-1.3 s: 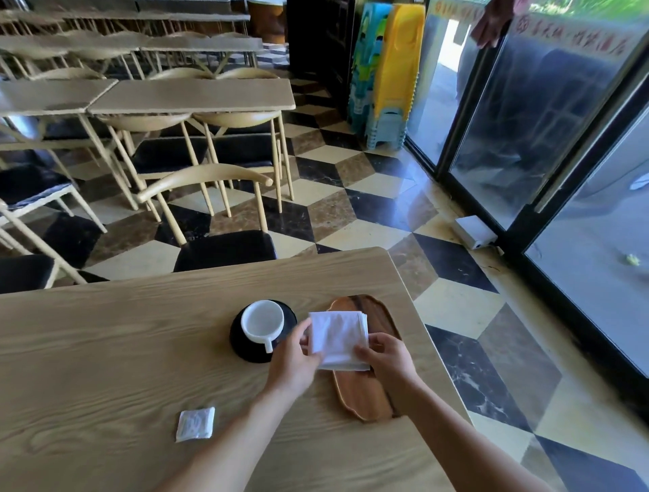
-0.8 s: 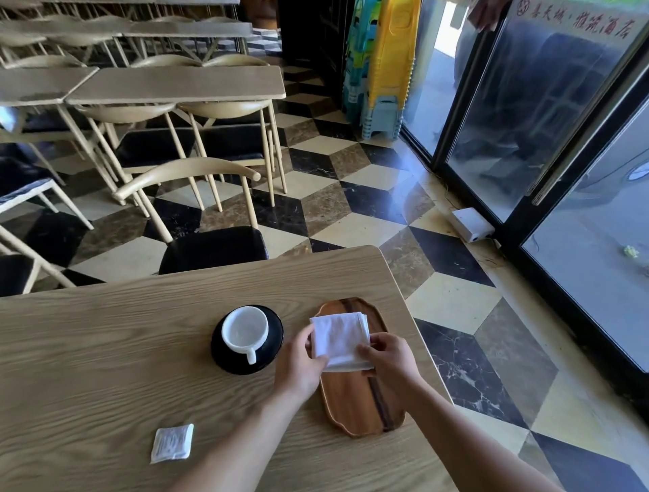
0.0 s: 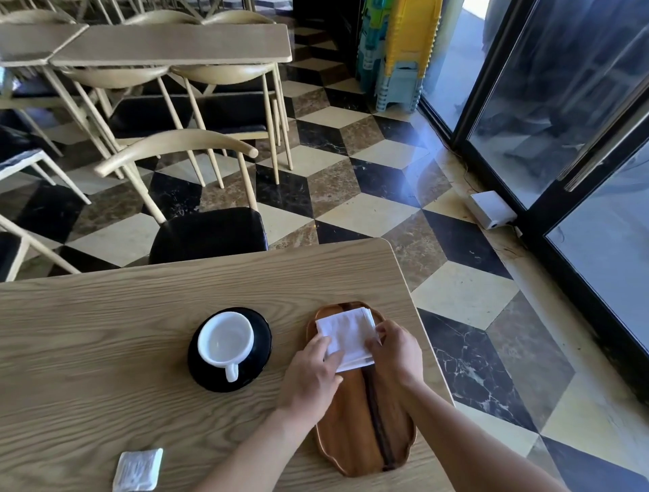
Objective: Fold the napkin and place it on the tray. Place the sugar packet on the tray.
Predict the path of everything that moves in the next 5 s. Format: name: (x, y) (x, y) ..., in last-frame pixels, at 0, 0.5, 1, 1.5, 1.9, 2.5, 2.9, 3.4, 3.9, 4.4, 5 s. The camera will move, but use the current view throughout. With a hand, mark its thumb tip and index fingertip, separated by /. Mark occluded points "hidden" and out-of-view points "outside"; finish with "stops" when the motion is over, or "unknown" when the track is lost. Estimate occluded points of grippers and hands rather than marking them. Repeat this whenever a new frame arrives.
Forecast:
small white and dark sugar packet: (137, 471) (137, 471) (137, 471) (137, 471) (137, 471) (140, 478) (138, 485) outside (168, 486) (237, 439) (370, 402)
small dark sugar packet with clear edge: hidden hidden hidden outside outside outside outside (157, 489) (168, 475) (225, 427) (344, 393)
left hand: (336, 394)/(339, 367) (320, 369)/(331, 351) (316, 372)/(319, 335) (226, 412)/(229, 371) outside outside outside outside/(112, 491) outside/(131, 480) (216, 460)/(212, 423) (347, 414)/(338, 382)
right hand: (374, 340)/(376, 334) (368, 335)/(369, 313) (366, 335)/(373, 320) (303, 352)/(304, 355) (162, 448)/(160, 425) (144, 482)/(137, 461) (153, 490)/(136, 463) outside/(141, 486) outside/(158, 474) (234, 441)/(236, 434) (370, 395)/(370, 385)

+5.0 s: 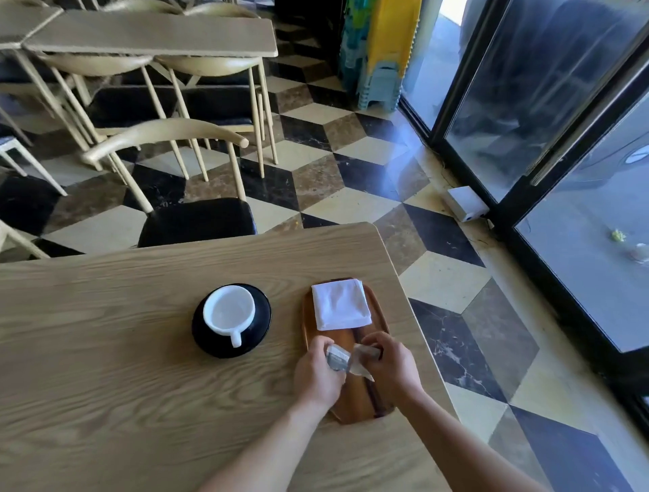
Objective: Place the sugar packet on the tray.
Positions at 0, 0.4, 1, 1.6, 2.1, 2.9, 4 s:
small white and dark sugar packet: (363, 360) (364, 356) (363, 358) (368, 373) (365, 368) (362, 356) (362, 355)
left hand: (343, 371)/(334, 344) (344, 368)/(341, 342) (349, 374)/(345, 350) (348, 381)/(344, 350) (344, 381)/(343, 353) (346, 369)/(344, 351) (343, 370)/(341, 363)
right hand: (363, 354)/(363, 346) (370, 359)/(366, 341) (367, 362)/(365, 337) (373, 380)/(373, 375) (368, 367)/(369, 355) (368, 359)/(366, 348) (365, 359)/(364, 350)

